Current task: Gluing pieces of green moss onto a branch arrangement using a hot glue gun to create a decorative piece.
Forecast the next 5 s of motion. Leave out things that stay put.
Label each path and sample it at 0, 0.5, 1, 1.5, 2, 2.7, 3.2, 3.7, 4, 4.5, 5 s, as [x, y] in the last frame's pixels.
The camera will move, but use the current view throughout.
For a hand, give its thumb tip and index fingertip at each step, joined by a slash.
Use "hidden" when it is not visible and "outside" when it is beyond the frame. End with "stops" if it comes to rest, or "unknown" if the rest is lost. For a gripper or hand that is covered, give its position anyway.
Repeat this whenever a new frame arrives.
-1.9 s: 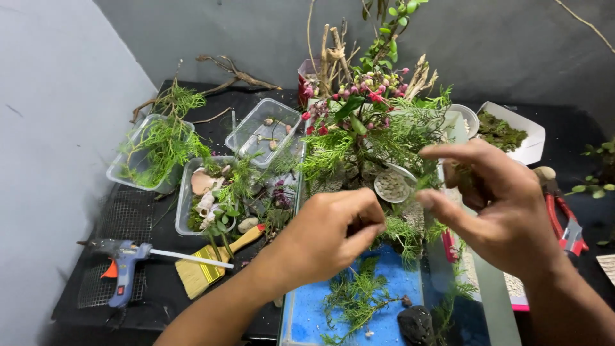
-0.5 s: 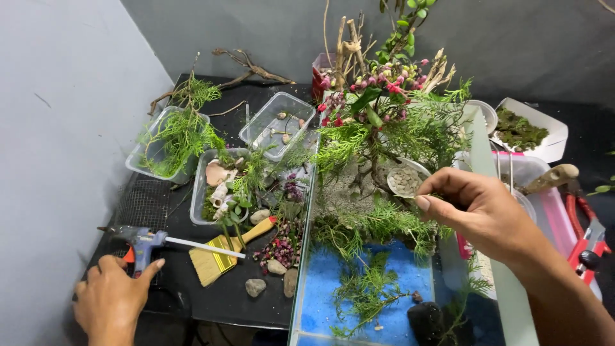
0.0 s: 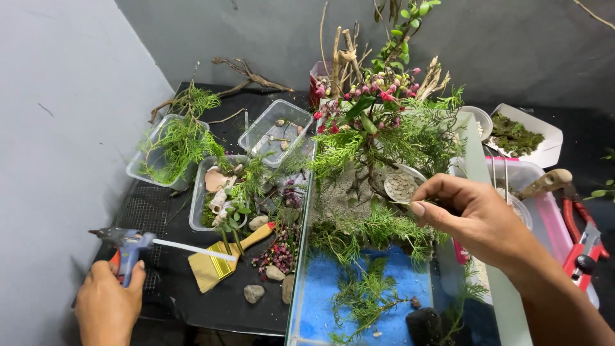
blue hot glue gun: [129, 244] [90, 236] [211, 210] [303, 192] [321, 186] stops
green conifer sprig: [415, 204] [425, 194] [427, 185] [433, 199] [428, 209] stops
left hand: [139, 266]/[115, 272] [120, 258]/[81, 258] [203, 251]/[209, 242] [312, 227]/[302, 205] [315, 226]/[306, 223] [310, 228]/[306, 227] [308, 227]/[308, 230] [306, 229]/[305, 233] [302, 230]/[299, 234] [301, 230]/[291, 237] [300, 229]/[293, 238]
right hand: [414, 210]/[411, 213] [421, 201]/[419, 204] [424, 194]/[422, 192] [416, 208]/[414, 208] [409, 220]/[407, 217] stops

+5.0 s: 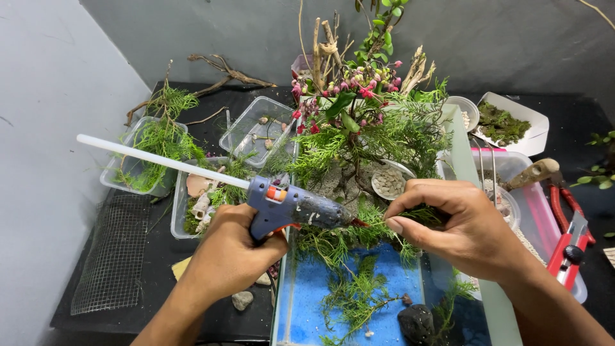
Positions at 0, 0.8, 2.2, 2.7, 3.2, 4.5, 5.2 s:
blue hot glue gun: [283, 204] [281, 203] [282, 202] [284, 203] [277, 202] [100, 244] [109, 246]
green conifer sprig: [408, 214] [409, 215] [408, 213] [409, 210] [415, 204] [410, 185] [411, 180]
left hand: [277, 239]/[270, 248] [279, 239]/[273, 246] [296, 237]/[290, 229] [298, 239]/[285, 237] [300, 243]/[287, 219] [108, 276]/[81, 261] [114, 275]/[83, 264]
right hand: [390, 225]/[389, 223] [389, 226]/[389, 226] [390, 226]/[390, 224] [391, 222]/[390, 221] [397, 214]/[396, 213] [404, 193]/[400, 192] [401, 186]/[399, 189]

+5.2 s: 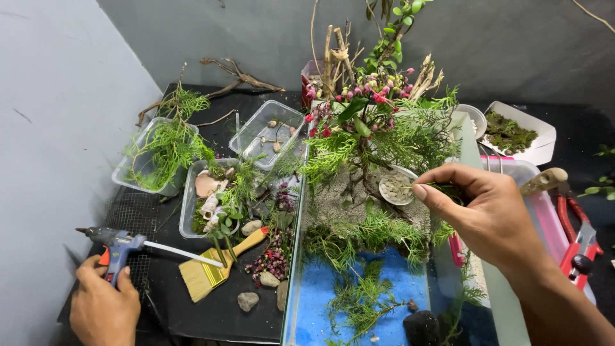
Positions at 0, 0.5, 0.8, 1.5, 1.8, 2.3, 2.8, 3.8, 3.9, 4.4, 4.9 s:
green conifer sprig: [425, 185] [436, 192] [422, 210] [412, 206] [398, 202] [445, 176] [439, 172] [397, 170] [396, 172] [392, 158] [402, 167]
left hand: [125, 273]/[95, 260] [133, 253]/[113, 251] [332, 239]/[326, 220] [385, 220]/[380, 211] [385, 216]/[382, 205] [381, 196]/[375, 179] [377, 204]/[379, 190] [356, 179]/[398, 128] [358, 179]/[397, 128] [350, 183]/[380, 141] [356, 216]/[375, 210]
right hand: [416, 191]/[413, 194] [420, 199]/[418, 197] [399, 223]/[396, 220] [401, 225]/[392, 202] [416, 212]/[404, 183] [434, 194]/[427, 189] [433, 184]/[431, 174] [393, 171]/[390, 168] [393, 176]/[389, 175] [387, 160]/[390, 153] [403, 170]/[401, 166]

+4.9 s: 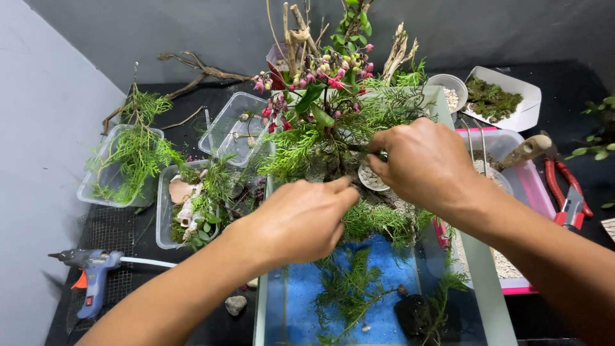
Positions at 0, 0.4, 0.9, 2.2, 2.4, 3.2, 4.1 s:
green conifer sprig: [373, 152] [370, 152] [366, 145] [369, 136] [369, 134] [363, 140] [359, 138]
left hand: [325, 212]/[347, 202] [319, 204]/[343, 164] [323, 205]/[334, 172] [324, 206]/[341, 173] [322, 199]/[337, 167] [323, 194]/[329, 159] [323, 194]/[328, 159]
right hand: [374, 155]/[373, 151] [369, 154]/[364, 150] [366, 144]/[361, 139] [362, 135]/[364, 131] [358, 134]/[361, 128] [352, 138]/[357, 134] [349, 137]/[356, 133]

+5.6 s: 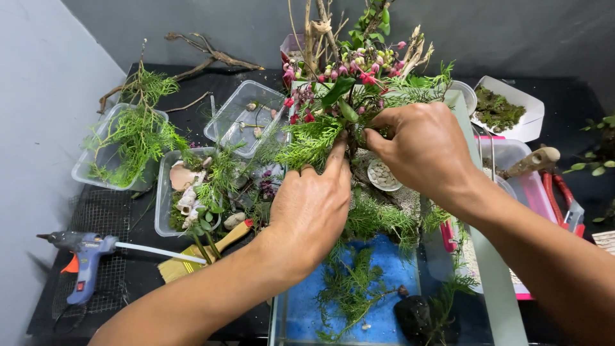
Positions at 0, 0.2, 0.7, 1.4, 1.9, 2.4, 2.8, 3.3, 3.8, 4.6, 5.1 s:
left hand: [338, 192]/[339, 161] [338, 192]/[341, 157] [337, 194]/[344, 153] [338, 193]/[348, 153] [343, 189]/[345, 167] [348, 185]/[344, 167] [347, 185]/[346, 165] [348, 183]/[346, 165] [346, 183]/[343, 166] [344, 187]/[344, 167] [342, 194]/[345, 163]
right hand: [365, 131]/[370, 124] [365, 131]/[369, 126] [370, 129]/[374, 127] [368, 136]/[374, 133] [371, 140]/[378, 133] [367, 141]/[377, 136] [367, 140]/[377, 135] [368, 139]/[377, 132] [375, 153]/[386, 140] [399, 167]/[406, 153] [395, 168]/[404, 154]

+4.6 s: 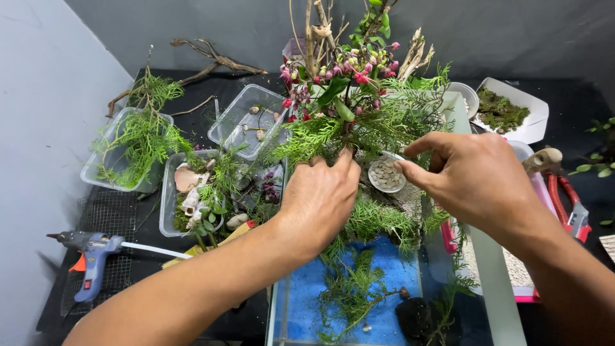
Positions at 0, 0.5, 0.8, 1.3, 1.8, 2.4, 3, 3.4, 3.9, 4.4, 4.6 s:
small green conifer sprig: hidden hidden hidden [428, 165] [388, 197] [384, 227] [380, 235] [380, 232] [383, 230] [382, 227] [389, 222]
left hand: [343, 188]/[344, 168] [341, 195]/[345, 164] [348, 197]/[350, 175] [387, 210]/[377, 204] [380, 206]/[371, 198] [371, 231]/[364, 228] [369, 241]/[355, 237] [370, 240]/[355, 234] [367, 237]/[357, 233] [366, 226]/[361, 219] [369, 218]/[364, 209]
right hand: [396, 167]/[403, 154] [393, 169]/[402, 155] [397, 167]/[404, 154] [438, 152]/[409, 136] [399, 188]/[367, 149] [392, 240]/[390, 231] [388, 245]/[388, 246] [387, 241]/[390, 244] [389, 237]/[392, 241] [389, 237]/[389, 239] [393, 225]/[393, 232]

